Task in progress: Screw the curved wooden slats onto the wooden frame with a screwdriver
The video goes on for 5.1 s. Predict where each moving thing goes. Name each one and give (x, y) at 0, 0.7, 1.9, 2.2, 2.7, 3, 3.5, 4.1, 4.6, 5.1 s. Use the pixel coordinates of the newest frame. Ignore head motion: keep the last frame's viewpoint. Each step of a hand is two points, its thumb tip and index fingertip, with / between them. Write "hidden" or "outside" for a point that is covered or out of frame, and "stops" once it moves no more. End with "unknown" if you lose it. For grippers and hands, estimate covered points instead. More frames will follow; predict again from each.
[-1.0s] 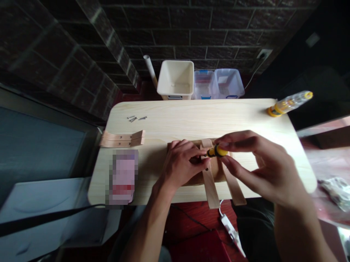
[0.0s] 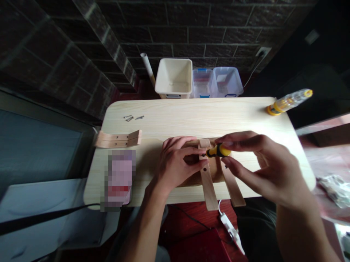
right hand: (227, 166)/(226, 155) (226, 167)/(226, 156) (223, 167)/(218, 150) (222, 167)/(216, 148) (223, 166)/(217, 148) (222, 167)/(215, 152) (225, 165)/(220, 150) (226, 165)/(220, 153) (226, 166)/(220, 154) (227, 164)/(222, 152)

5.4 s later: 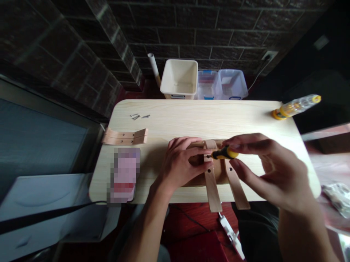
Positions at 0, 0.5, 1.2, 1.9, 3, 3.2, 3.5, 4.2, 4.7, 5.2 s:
right hand: (232, 167)/(230, 153) (233, 166)/(233, 153) (230, 167)/(232, 153) (230, 167)/(232, 155) (232, 167)/(238, 156) stops

